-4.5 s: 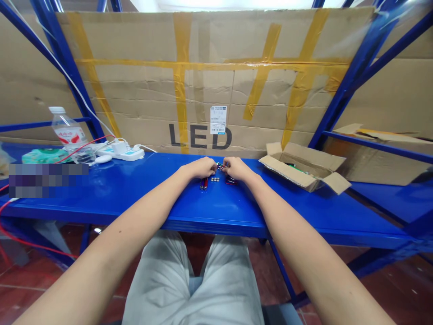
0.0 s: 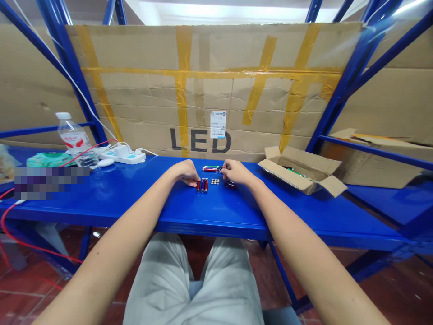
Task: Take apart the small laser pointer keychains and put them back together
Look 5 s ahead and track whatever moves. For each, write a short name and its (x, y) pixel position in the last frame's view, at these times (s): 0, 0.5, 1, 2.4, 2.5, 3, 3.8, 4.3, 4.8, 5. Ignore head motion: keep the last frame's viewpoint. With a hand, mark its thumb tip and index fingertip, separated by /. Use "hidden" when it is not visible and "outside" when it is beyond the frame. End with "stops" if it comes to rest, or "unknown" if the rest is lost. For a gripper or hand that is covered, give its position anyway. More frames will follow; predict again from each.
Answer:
red end cap with keychain: (222, 169) (221, 167) (217, 165) (233, 176) (233, 177) (232, 179) (232, 179) (232, 179) hidden hidden
left hand: (201, 183)/(199, 181) (201, 173)/(199, 174) (216, 164)/(213, 164) (198, 164)/(200, 164) (197, 164)/(200, 166) (197, 175)/(197, 176) (198, 178)/(199, 180) (200, 176)/(198, 175) (204, 183)/(195, 175) (204, 184)/(195, 175)
right hand: (222, 170)/(223, 171) (220, 169)/(222, 170) (215, 164)/(221, 162) (234, 175)/(234, 176) (232, 177)/(235, 178) (234, 180)/(233, 178) (235, 176)/(234, 177) (236, 174)/(233, 176) (209, 185)/(205, 186) (209, 185)/(205, 186)

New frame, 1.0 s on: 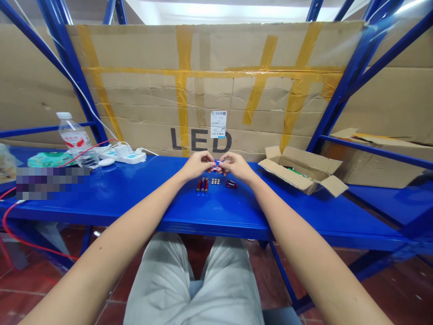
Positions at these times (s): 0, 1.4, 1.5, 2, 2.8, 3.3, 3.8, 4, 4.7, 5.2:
red end cap with keychain: (217, 164) (233, 176) (233, 177) (233, 179) (233, 179) (233, 179) hidden hidden hidden hidden
left hand: (216, 164)/(213, 163) (198, 164)/(201, 164) (198, 164)/(200, 166) (198, 175)/(198, 176) (199, 178)/(200, 180) (200, 176)/(198, 175) (205, 182)/(196, 175) (205, 183)/(196, 174) (203, 177)/(194, 172) (213, 170)/(215, 170)
right hand: (215, 164)/(221, 162) (234, 175)/(235, 175) (233, 177)/(236, 178) (235, 180)/(234, 178) (236, 176)/(234, 177) (237, 174)/(234, 175) (209, 185)/(205, 186) (210, 184)/(205, 186) (211, 179)/(207, 181) (228, 169)/(223, 169)

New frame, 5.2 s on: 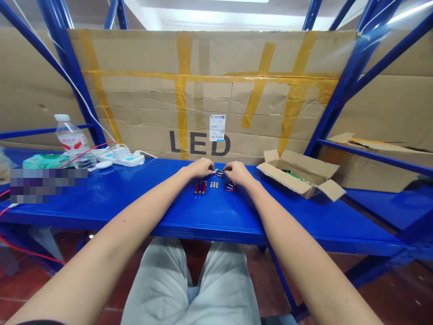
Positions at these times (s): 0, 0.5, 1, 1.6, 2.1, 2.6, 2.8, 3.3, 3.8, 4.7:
red end cap with keychain: (221, 172) (218, 172) (218, 170) (218, 171) (220, 171) (221, 173) (220, 173) (216, 173) (218, 173) (233, 176)
left hand: (212, 173)/(213, 173) (213, 174)/(214, 174) (216, 173)/(216, 172) (215, 175)/(212, 176) (213, 174)/(212, 176) (209, 179)/(211, 180) (207, 178)/(210, 176) (211, 177)/(208, 178) (213, 180)/(211, 180) (189, 178)/(187, 177)
right hand: (227, 172)/(222, 172) (216, 174)/(215, 172) (216, 173)/(217, 173) (216, 175)/(216, 173) (221, 174)/(220, 172) (223, 177)/(224, 175) (223, 175)/(222, 173) (218, 175)/(218, 173) (221, 175)/(221, 172) (234, 178)/(236, 177)

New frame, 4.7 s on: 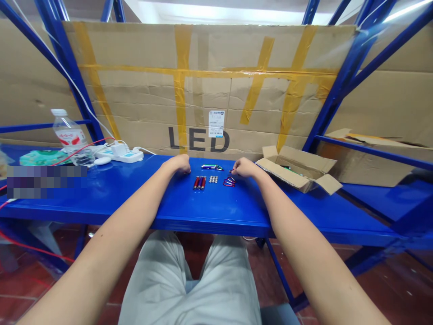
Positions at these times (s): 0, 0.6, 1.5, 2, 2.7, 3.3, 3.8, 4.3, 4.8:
red end cap with keychain: (232, 172) (235, 172) (234, 173) (230, 169) (217, 163) (219, 165) (234, 177) stops
left hand: (188, 173)/(187, 173) (192, 179)/(191, 177) (194, 182)/(193, 179) (197, 172)/(195, 170) (215, 164)/(215, 162) (216, 167)/(217, 167) (193, 167)/(194, 167) (191, 173)/(191, 174) (190, 175)/(193, 177)
right hand: (233, 174)/(235, 173) (235, 174)/(236, 174) (234, 176)/(235, 174) (229, 171)/(231, 171) (217, 166)/(212, 164) (220, 166)/(216, 162) (237, 178)/(239, 179) (239, 178)/(236, 178) (236, 177)/(234, 178)

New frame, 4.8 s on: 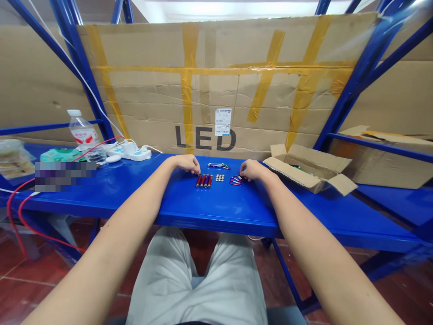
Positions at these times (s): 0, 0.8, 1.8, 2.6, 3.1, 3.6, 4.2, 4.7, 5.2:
blue laser pointer body: (214, 166) (214, 166) (218, 160) (220, 167) hidden hidden hidden (184, 169) (188, 178)
left hand: (196, 173)/(199, 175) (204, 165)/(205, 166) (221, 160)/(225, 159) (218, 172)/(224, 169) (219, 169)/(217, 171) (219, 171)/(217, 173) (194, 169)/(194, 165) (190, 170)/(188, 166) (194, 180)/(192, 175)
right hand: (243, 176)/(240, 176) (243, 168)/(239, 170) (222, 163)/(222, 161) (227, 171)/(228, 169) (228, 163)/(227, 164) (226, 165)/(226, 165) (231, 163)/(231, 163) stops

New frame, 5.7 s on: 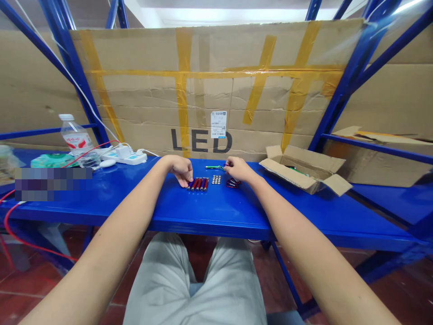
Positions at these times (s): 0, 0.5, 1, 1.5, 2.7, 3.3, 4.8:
blue end cap with keychain: (226, 166) (225, 166) (220, 165) (220, 163) (220, 162) (244, 179) (240, 179)
left hand: (191, 183)/(191, 181) (192, 181)/(191, 179) (219, 167)/(219, 164) (217, 165)/(221, 161) (219, 166)/(221, 163) (193, 163)/(193, 161) (192, 177)/(194, 178)
right hand: (226, 168)/(226, 168) (225, 168)/(226, 168) (219, 166)/(219, 164) (220, 164)/(216, 163) (220, 165)/(217, 159) (246, 178)/(247, 181) (246, 176)/(242, 176)

